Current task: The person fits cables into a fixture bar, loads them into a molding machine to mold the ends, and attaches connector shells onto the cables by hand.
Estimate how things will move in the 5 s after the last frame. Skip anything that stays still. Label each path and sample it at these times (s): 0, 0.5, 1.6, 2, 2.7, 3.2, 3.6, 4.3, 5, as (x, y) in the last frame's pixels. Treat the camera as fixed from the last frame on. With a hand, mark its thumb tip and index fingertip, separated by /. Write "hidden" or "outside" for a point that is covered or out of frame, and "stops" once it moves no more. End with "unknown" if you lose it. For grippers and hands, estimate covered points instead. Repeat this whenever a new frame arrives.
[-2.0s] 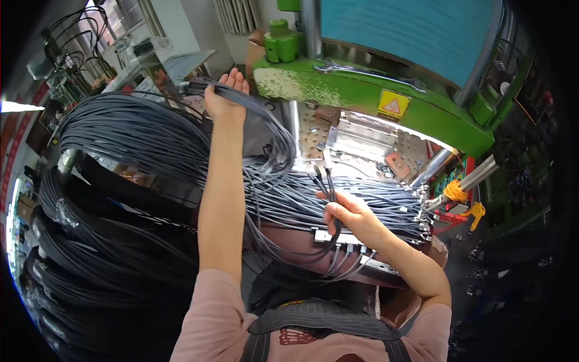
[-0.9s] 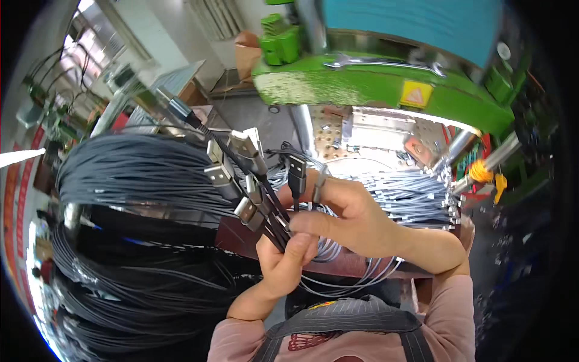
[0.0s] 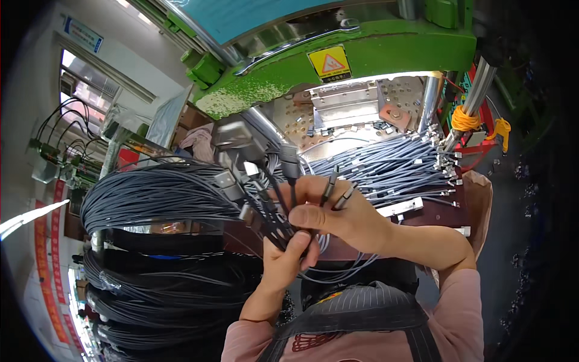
bunch of braided USB cables: (276, 226) (278, 223) (273, 206) (298, 193) (401, 181) (232, 182) (217, 139) hidden hidden
small bunch of braided USB cables: (327, 201) (327, 206) (312, 191) (330, 183) hidden hidden hidden hidden hidden
left hand: (302, 229)/(314, 225) (300, 227)/(312, 243) (287, 212)/(305, 190) (312, 195)/(329, 184) (387, 184)/(380, 152) (242, 174)/(257, 158) (212, 127)/(219, 127) (177, 142)/(175, 126) (212, 58)/(224, 65)
right hand: (294, 205)/(283, 196) (289, 214)/(278, 213) (293, 208)/(284, 198) (347, 209)/(345, 179) (394, 200)/(397, 191) (430, 216)/(429, 199) unknown

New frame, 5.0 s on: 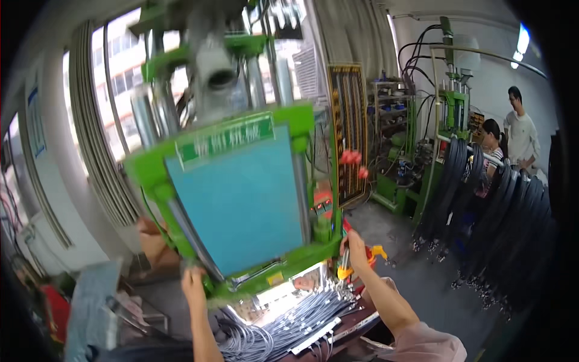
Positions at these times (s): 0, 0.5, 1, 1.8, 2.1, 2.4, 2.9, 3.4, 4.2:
left hand: (195, 269)/(201, 273) (179, 222)/(181, 210) outside outside outside outside outside outside outside
right hand: (352, 232)/(343, 243) (337, 246)/(332, 254) (349, 39)/(351, 45) outside outside outside outside outside outside

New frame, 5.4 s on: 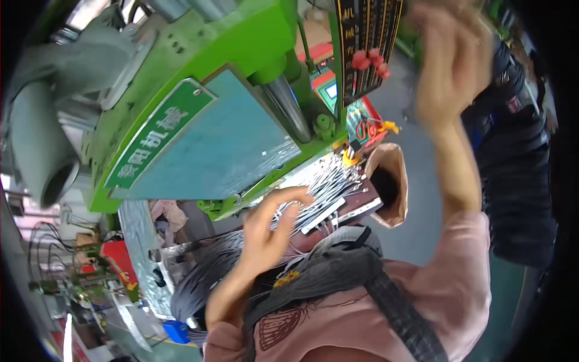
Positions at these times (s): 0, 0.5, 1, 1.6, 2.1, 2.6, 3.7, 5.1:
set of four braided USB cables: (329, 228) (329, 228) (329, 228) (329, 228) (310, 228) (327, 231) (331, 232) (285, 175)
left hand: (292, 209)/(299, 196) (330, 256)/(334, 249) (330, 253)/(326, 246) (333, 248)/(326, 238) (309, 238)/(306, 226) (317, 231)/(317, 223) (319, 248)/(315, 239) (286, 185)/(296, 189)
right hand: (404, 67)/(399, 55) (361, 141)/(355, 145) (376, 135)/(375, 113) (370, 210)/(366, 200) (337, 210)/(331, 207) (343, 211)/(337, 207) (340, 208)/(332, 206) (295, 129)/(294, 124)

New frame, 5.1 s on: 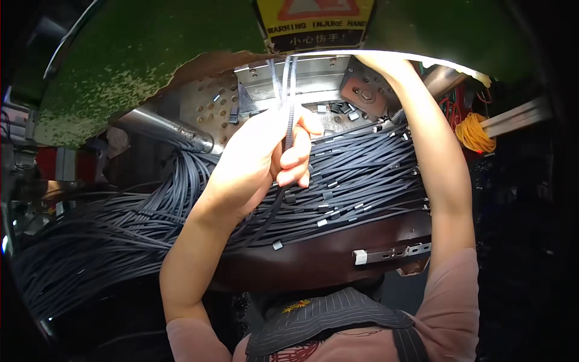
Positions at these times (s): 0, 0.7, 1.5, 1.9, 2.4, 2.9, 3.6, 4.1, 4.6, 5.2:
metal fixture bar: (394, 253) (394, 253) (394, 253) (394, 253) (394, 253) (394, 253) (394, 253) (367, 261) (355, 258) (357, 256)
set of four braided USB cables: (286, 95) (302, 114) (303, 109) (305, 121) (306, 105) (304, 143) stops
left hand: (287, 105)/(314, 131) (260, 86)/(259, 63) (268, 78)/(281, 59) (285, 88)/(287, 54) (289, 83)/(284, 55) (248, 289)/(247, 258) (236, 261)/(237, 252) (270, 248)/(271, 232) (267, 244)/(275, 234) (270, 246)/(275, 235)
right hand: (340, 28)/(341, 22) (338, 66)/(331, 58) (325, 68)/(305, 58) (314, 75)/(301, 53) (318, 70)/(303, 51) (465, 203)/(464, 190) (401, 240)/(406, 230) (401, 247)/(396, 235) (385, 248)/(383, 235) (374, 251)/(375, 236)

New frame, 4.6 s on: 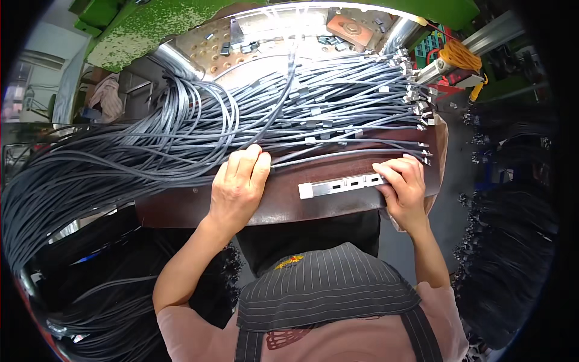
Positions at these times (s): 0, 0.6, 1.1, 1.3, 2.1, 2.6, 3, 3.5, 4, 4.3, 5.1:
metal fixture bar: (348, 184) (350, 179) (371, 176) (367, 172) (331, 171) (342, 172) stops
set of four braided USB cables: hidden hidden (385, 128) (347, 134) (337, 207) (310, 185) (309, 182) (307, 193) (337, 212) (325, 204) (314, 198)
left hand: (255, 175)/(264, 159) (258, 176)/(263, 160) (365, 147)/(361, 144) (333, 187)/(337, 193) (281, 276)/(301, 257) (299, 236)/(303, 232) (301, 229)/(307, 229) (297, 230)/(303, 228) (289, 268)/(312, 266) (284, 259)/(306, 260) (302, 218)/(313, 226)
right hand: (381, 185)/(379, 167) (369, 186)/(370, 165) (370, 187)/(373, 166) (369, 183)/(371, 163) (345, 177)/(340, 164) (324, 186)/(324, 178) (330, 192)/(322, 177) (370, 159)/(360, 137) (347, 195)/(346, 182) (349, 195)/(345, 181) (349, 182)/(347, 165)

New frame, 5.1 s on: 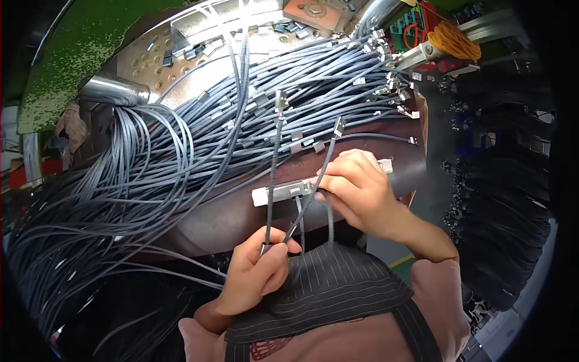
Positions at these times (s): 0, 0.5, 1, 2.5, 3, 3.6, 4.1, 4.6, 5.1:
metal fixture bar: hidden hidden hidden hidden outside (221, 41) (374, 141) (332, 164) (347, 157)
set of four braided USB cables: (240, 54) (240, 54) (240, 54) (240, 54) (240, 54) (270, 103) (243, 202) (246, 202) (237, 203)
set of four braided USB cables: (289, 217) (321, 231) (320, 216) (332, 224) stops
black plastic sprue: hidden hidden hidden hidden hidden (263, 51) (422, 126) (339, 167) hidden
left hand: (280, 245)/(294, 248) (291, 290)/(307, 287) (290, 236)/(307, 220) outside (145, 106)/(165, 73) (287, 125)/(308, 151) (253, 227)/(267, 239) (263, 228)/(276, 234) (255, 228)/(271, 236)
right hand: (326, 192)/(322, 178) (356, 189)/(347, 181) (349, 192)/(341, 186) (365, 187)/(360, 173) (355, 54)/(347, 20) (275, 56)/(273, 40) (419, 137)/(403, 125) (365, 157)/(365, 149) (407, 175)/(405, 164)

